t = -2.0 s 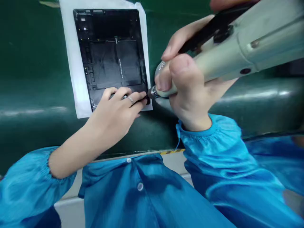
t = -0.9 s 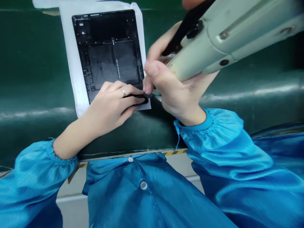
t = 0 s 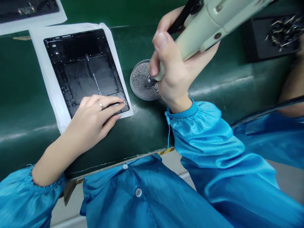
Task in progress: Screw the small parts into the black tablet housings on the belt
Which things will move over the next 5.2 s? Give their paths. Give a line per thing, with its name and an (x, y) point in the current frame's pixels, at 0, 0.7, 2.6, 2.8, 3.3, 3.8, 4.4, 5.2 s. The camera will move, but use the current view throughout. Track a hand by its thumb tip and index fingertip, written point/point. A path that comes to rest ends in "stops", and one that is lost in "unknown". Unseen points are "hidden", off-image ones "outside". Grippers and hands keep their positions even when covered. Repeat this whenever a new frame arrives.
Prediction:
pale green electric screwdriver: (204, 30) (197, 31) (149, 65) (152, 58) hidden (195, 52) (184, 62) (168, 68)
black tablet housing on white sheet: (85, 71) (85, 72) hidden (48, 97) (69, 75) hidden outside hidden
black tablet housing on white sheet: (28, 8) (28, 8) (28, 8) (28, 8) (28, 8) (28, 8) (28, 8) outside
left hand: (117, 115)/(126, 107) (116, 115)/(126, 107) (67, 109)/(51, 108) (78, 122)/(64, 126) (73, 123)/(64, 131) (70, 126)/(66, 138) (50, 57)/(33, 55) outside
right hand: (164, 28)/(166, 32) (174, 39)/outside (100, 86)/(109, 72) (100, 87)/(110, 29) unknown

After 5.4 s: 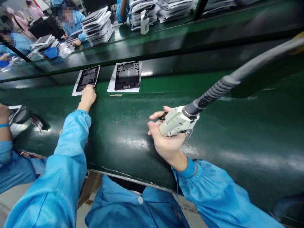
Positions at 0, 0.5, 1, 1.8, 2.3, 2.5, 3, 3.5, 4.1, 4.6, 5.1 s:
pale green electric screwdriver: (176, 122) (176, 117) (215, 98) (214, 99) (206, 100) (211, 106) (192, 114) (188, 116) (186, 117) (180, 117) (183, 117)
black tablet housing on white sheet: (88, 79) (96, 86) (137, 115) (138, 116) (137, 116) stops
small black plastic part: hidden hidden hidden hidden hidden hidden (148, 131) (149, 135) (148, 126) (153, 132) (153, 138)
left hand: (96, 89)/(95, 87) (99, 98)/(102, 97) (143, 135)/(154, 138) (141, 123)/(143, 123) (143, 126)/(143, 121) (144, 127)/(144, 124) (144, 131)/(150, 131) (148, 136)/(153, 136) (148, 130)/(150, 128) (153, 137)/(151, 129) (153, 136)/(158, 137)
right hand: (149, 124)/(163, 108) (149, 122)/(163, 107) (181, 104)/(187, 95) (186, 105)/(187, 95) (181, 102)/(189, 93) (185, 102)/(199, 93) (170, 111)/(178, 102) (171, 112)/(177, 103) (168, 112)/(176, 103) (166, 113)/(172, 105) (170, 114)/(176, 104)

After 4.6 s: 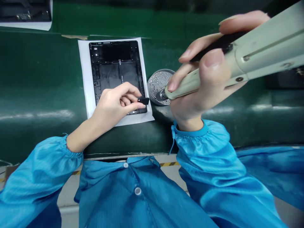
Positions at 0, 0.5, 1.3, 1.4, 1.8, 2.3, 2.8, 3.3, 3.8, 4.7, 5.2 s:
pale green electric screwdriver: (245, 58) (239, 61) (211, 74) (208, 76) (197, 82) (193, 82) (192, 82) (195, 81) (202, 71) (236, 53) (228, 55)
small black plastic part: (143, 101) (143, 108) (142, 105) (142, 106) (141, 109) stops
left hand: (143, 107)/(141, 96) (143, 106)/(149, 106) (140, 108)/(143, 102) (139, 108)/(143, 102) (133, 121)/(146, 113) (136, 126)/(145, 112) (138, 125)/(147, 114) (137, 126)/(147, 115) (136, 116)/(144, 108) (136, 115)/(140, 107) (136, 115)/(141, 108)

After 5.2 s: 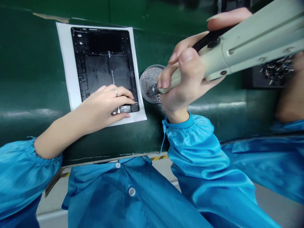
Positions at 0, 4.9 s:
pale green electric screwdriver: (226, 52) (249, 42)
black tablet housing on white sheet: (105, 71) (95, 58)
small black plastic part: (133, 108) (115, 104)
left hand: (128, 114)/(133, 106) (65, 66)/(57, 67)
right hand: (204, 49)/(211, 30) (207, 39)/(227, 19)

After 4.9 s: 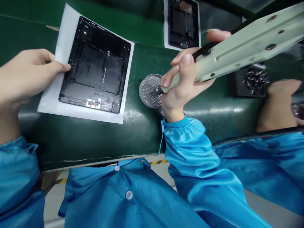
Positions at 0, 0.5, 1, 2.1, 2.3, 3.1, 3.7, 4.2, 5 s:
pale green electric screwdriver: (223, 57) (226, 56) (224, 53) (222, 50) stops
black tablet housing on white sheet: (96, 65) hidden hidden outside outside hidden hidden hidden hidden
black tablet housing on white sheet: (183, 23) (183, 23) (183, 23) (183, 23) (183, 23) (183, 23) (183, 23) (183, 23) outside
right hand: (191, 54)/(207, 39) (196, 54)/(211, 34) (188, 53)/(205, 38) (178, 54)/(194, 38) (179, 55)/(191, 42) (177, 54)/(191, 41) (178, 54)/(191, 42) (178, 55)/(190, 44) (178, 55)/(192, 40)

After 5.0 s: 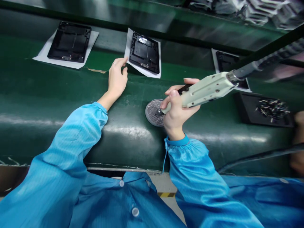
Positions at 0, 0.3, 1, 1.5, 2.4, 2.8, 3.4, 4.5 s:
black tablet housing on white sheet: (144, 53) (141, 52) (131, 52) (127, 56) (129, 54) (136, 56) (135, 102) (124, 99)
left hand: (126, 67)/(129, 57) (123, 61)/(125, 51) (118, 68)/(110, 52) (130, 77)/(131, 70) (125, 77)/(130, 77) (122, 86)/(125, 89) (120, 126)/(126, 125) (131, 114)/(136, 111)

